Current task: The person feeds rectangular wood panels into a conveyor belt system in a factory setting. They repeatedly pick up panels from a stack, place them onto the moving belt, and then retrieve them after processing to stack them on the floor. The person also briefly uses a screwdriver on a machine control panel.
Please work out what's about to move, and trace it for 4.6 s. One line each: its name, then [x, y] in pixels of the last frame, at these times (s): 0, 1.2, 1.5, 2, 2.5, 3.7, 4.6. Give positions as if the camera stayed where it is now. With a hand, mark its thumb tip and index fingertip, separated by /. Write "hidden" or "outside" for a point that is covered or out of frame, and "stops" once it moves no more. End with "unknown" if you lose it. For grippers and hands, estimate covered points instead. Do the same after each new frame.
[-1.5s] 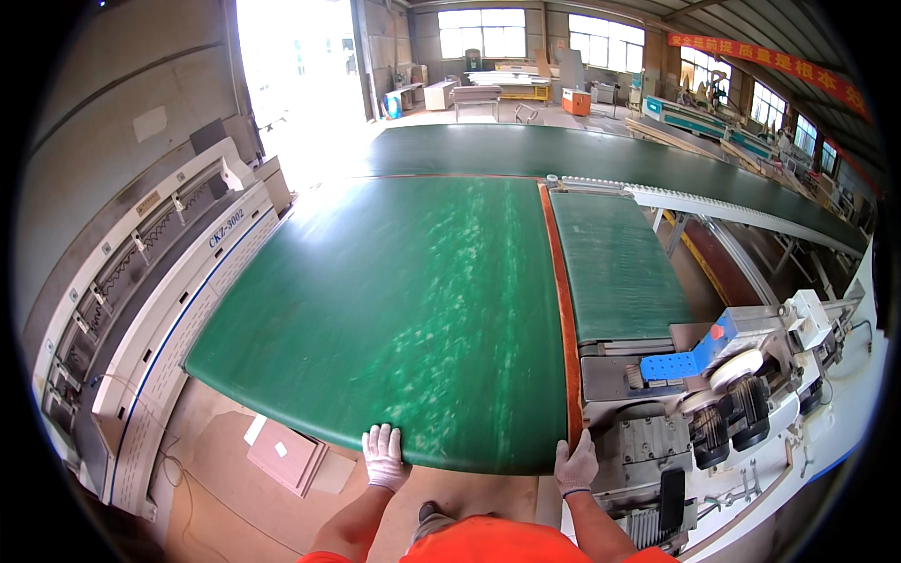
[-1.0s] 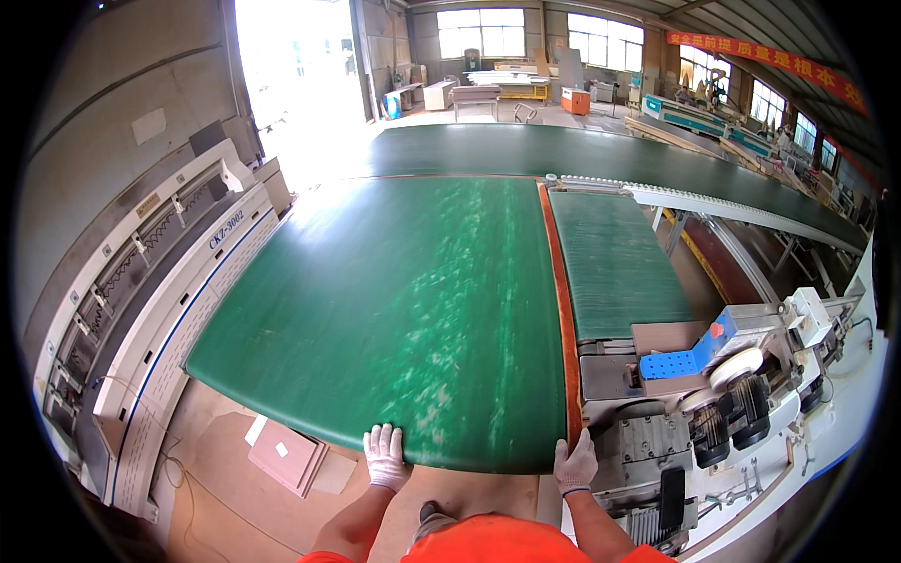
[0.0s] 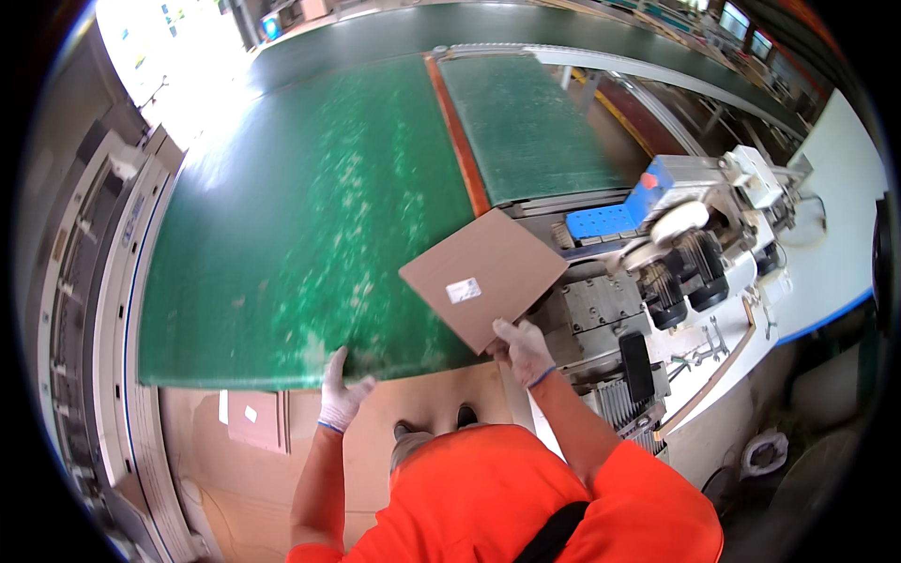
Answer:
small pinkish-brown wood panel with label: [483, 279] [277, 423] [277, 410] [297, 437] stops
left hand: [363, 381]/[341, 348] [283, 442]/[282, 440] [288, 430]/[292, 425] [327, 419]/[317, 419] [352, 404]/[342, 400] [391, 417]/[382, 413] [401, 419]/[394, 415]
right hand: [497, 321]/[493, 325] [381, 442]/[383, 440] [424, 439]/[426, 436] [449, 406]/[453, 396] [470, 390]/[484, 377] [472, 404]/[483, 391] [475, 406]/[485, 393]

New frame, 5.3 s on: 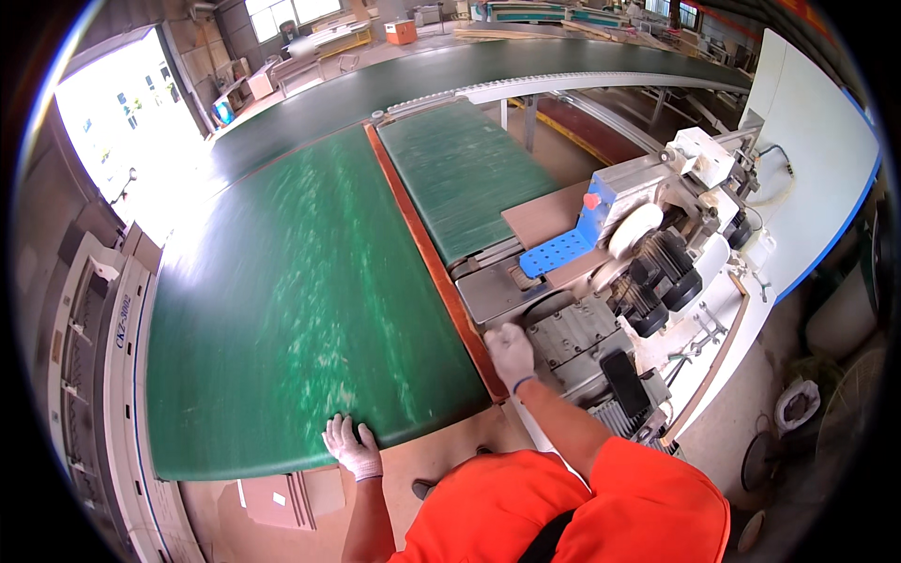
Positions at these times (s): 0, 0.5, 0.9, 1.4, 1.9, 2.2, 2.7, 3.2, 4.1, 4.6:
medium pinkish-brown wood panel with label: [558, 229] [519, 253] [455, 294] [269, 497] outside outside outside outside stops
left hand: [360, 428]/[348, 420] [364, 433]/[352, 424] [375, 428]/[361, 419] [336, 510]/[337, 491] outside outside [337, 539]/[340, 534] outside [361, 540]/[344, 561] [357, 546]/[347, 547]
right hand: [489, 335]/[497, 335] [510, 298]/[508, 309] [483, 341]/[477, 350] [391, 497]/[399, 502] [360, 540]/[367, 538] [388, 551]/[395, 551] [453, 561]/[457, 558] outside [528, 502]/[546, 480] [523, 505]/[543, 483]

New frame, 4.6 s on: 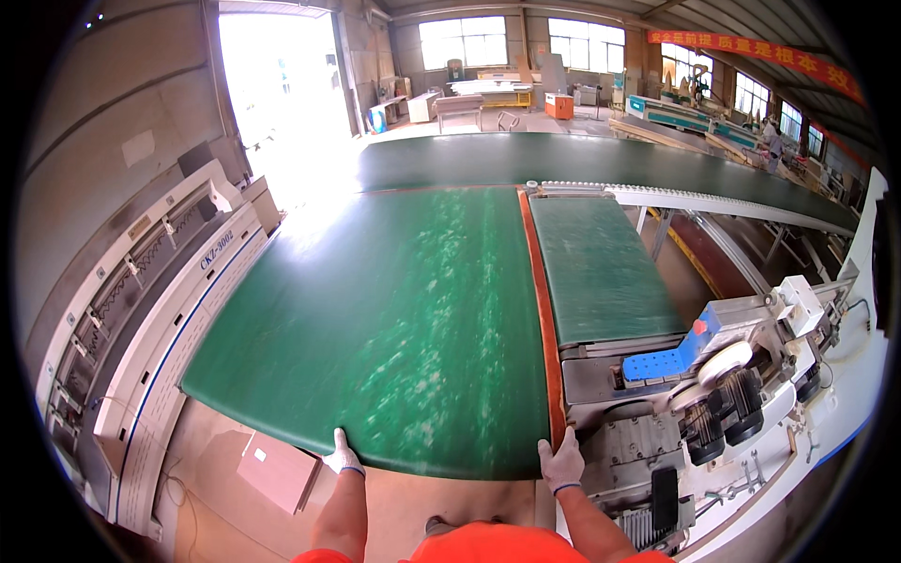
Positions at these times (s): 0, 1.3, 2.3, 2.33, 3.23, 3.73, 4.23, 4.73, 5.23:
pinkish-brown wood panel with drilled holes and groove: hidden hidden [672, 346] [672, 346] [672, 346] [610, 372] [369, 403] [289, 425] [183, 455]
left hand: [339, 429]/[325, 434] [333, 442]/[315, 447] [335, 442]/[313, 448] [334, 442]/[313, 448] [328, 438]/[322, 445] [333, 439]/[320, 445] [437, 439]/[445, 431] [341, 422]/[342, 401] [263, 465]/[281, 448]
right hand: [543, 443]/[573, 427] [536, 459]/[566, 443] [535, 460]/[566, 443] [535, 460]/[566, 443] [550, 447]/[571, 444] [597, 410]/[596, 411] [506, 515]/[498, 506] [476, 524]/[468, 511] [355, 496]/[337, 482]

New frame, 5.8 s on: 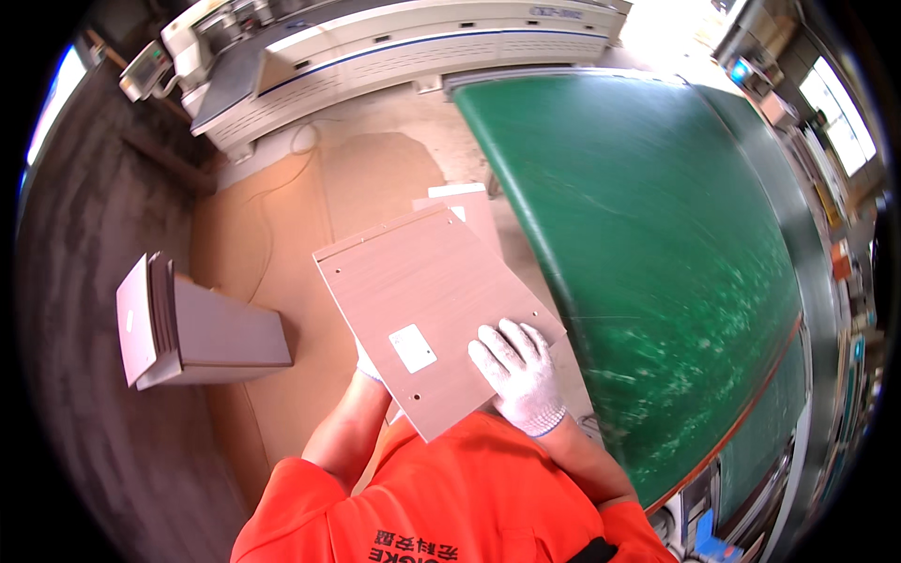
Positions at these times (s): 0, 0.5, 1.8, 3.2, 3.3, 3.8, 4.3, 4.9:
pinkish-brown wood panel with drilled holes and groove: [434, 312] [201, 461] [129, 316] hidden hidden hidden [107, 360] [114, 346]
left hand: [364, 303]/[395, 294] [317, 431]/[325, 401] [150, 337]/[147, 341] [624, 374]/[635, 352] [627, 374]/[639, 354] [547, 405]/[570, 390] [297, 385]/[280, 368] [121, 380]/[114, 392]
right hand: [495, 373]/[479, 347] [367, 400]/[350, 386] [349, 416]/[358, 400] [595, 522]/[608, 535] [595, 523]/[610, 535] [572, 521]/[594, 532] [405, 454]/[414, 438] [272, 376]/[279, 362]

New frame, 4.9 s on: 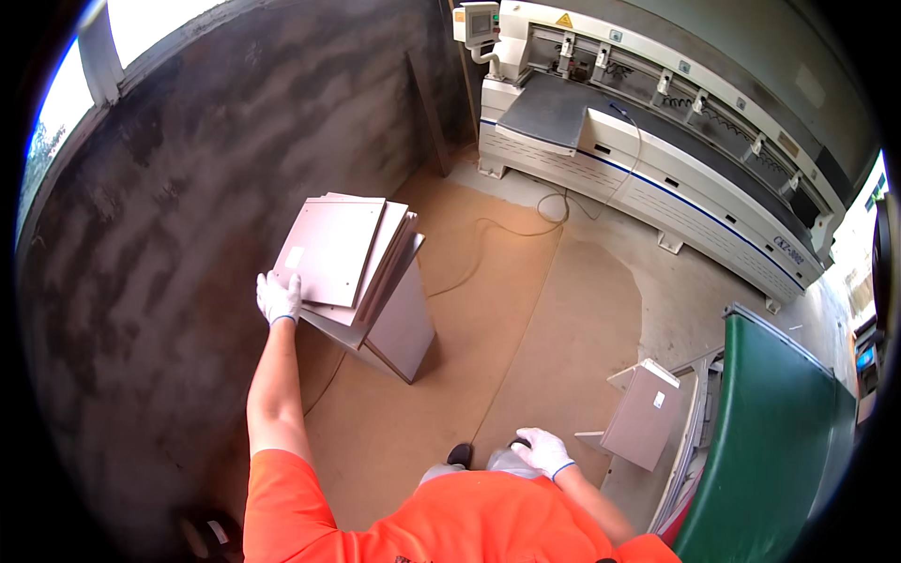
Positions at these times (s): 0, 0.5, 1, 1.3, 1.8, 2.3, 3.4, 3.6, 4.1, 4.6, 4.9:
pinkish-brown wood panel with drilled holes and groove: [331, 251] [358, 237] [396, 225] [470, 133] [558, 97] [572, 90] stops
blue and black air blow gun: [619, 110] [619, 110] [619, 110] [619, 110] [619, 110] [619, 110] [619, 63] [610, 68] [594, 164] [583, 250] [504, 252]
left hand: [294, 279]/[267, 274] [334, 288]/[298, 292] [377, 289]/[371, 301] [466, 181]/[457, 180] [556, 120]/[552, 120] [574, 115]/[560, 105] [565, 109]/[550, 99] [565, 119]/[551, 111] [555, 193]/[551, 196] [571, 397]/[569, 390] [492, 406]/[495, 402]
right hand: [514, 445]/[521, 432] [524, 337]/[522, 335] [542, 248]/[538, 247] [576, 201]/[574, 204] [626, 191]/[627, 197] [622, 133]/[626, 133] [618, 66]/[623, 70] [610, 73]/[612, 77] [608, 164]/[596, 167] [592, 239]/[581, 246] [526, 258]/[509, 263]

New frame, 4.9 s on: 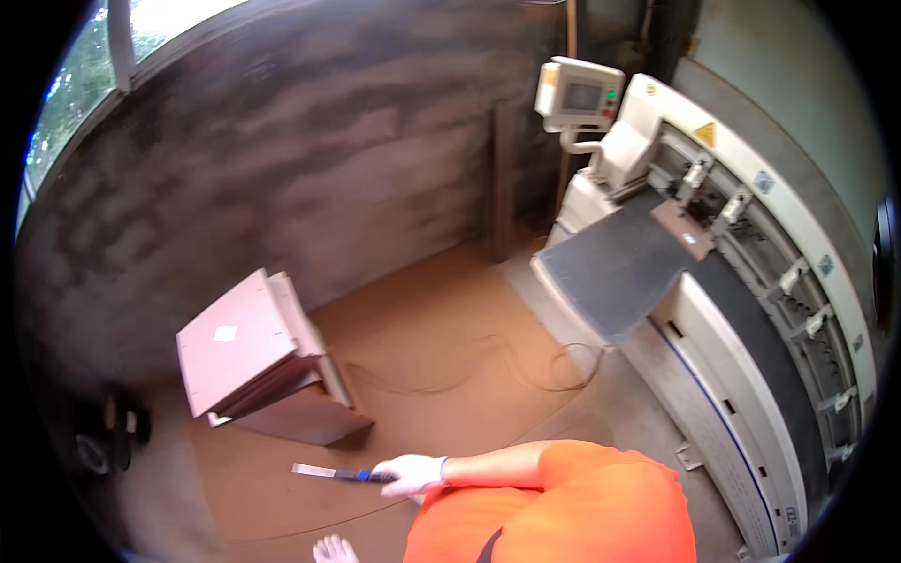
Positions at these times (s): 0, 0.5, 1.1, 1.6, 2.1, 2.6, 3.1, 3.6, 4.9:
blue and black air blow gun: [359, 476] [185, 360] [179, 355] [165, 336] [157, 300] [164, 300] [180, 293] [187, 305] [162, 443]
left hand: [317, 546]/[317, 547] [171, 496]/[174, 494] [87, 243]/[85, 235] [118, 92]/[117, 89] [120, 91]/[121, 86] [83, 123]/[83, 119] [106, 113]/[104, 105] [176, 54]/[168, 42] [237, 288]/[255, 264]
right hand: [383, 494]/[377, 480] [192, 381]/[196, 395] [175, 381]/[183, 368] [159, 360]/[169, 349] [150, 318]/[159, 311] [159, 320]/[164, 311] [171, 312]/[177, 307] [177, 322]/[187, 315] [163, 444]/[175, 453]

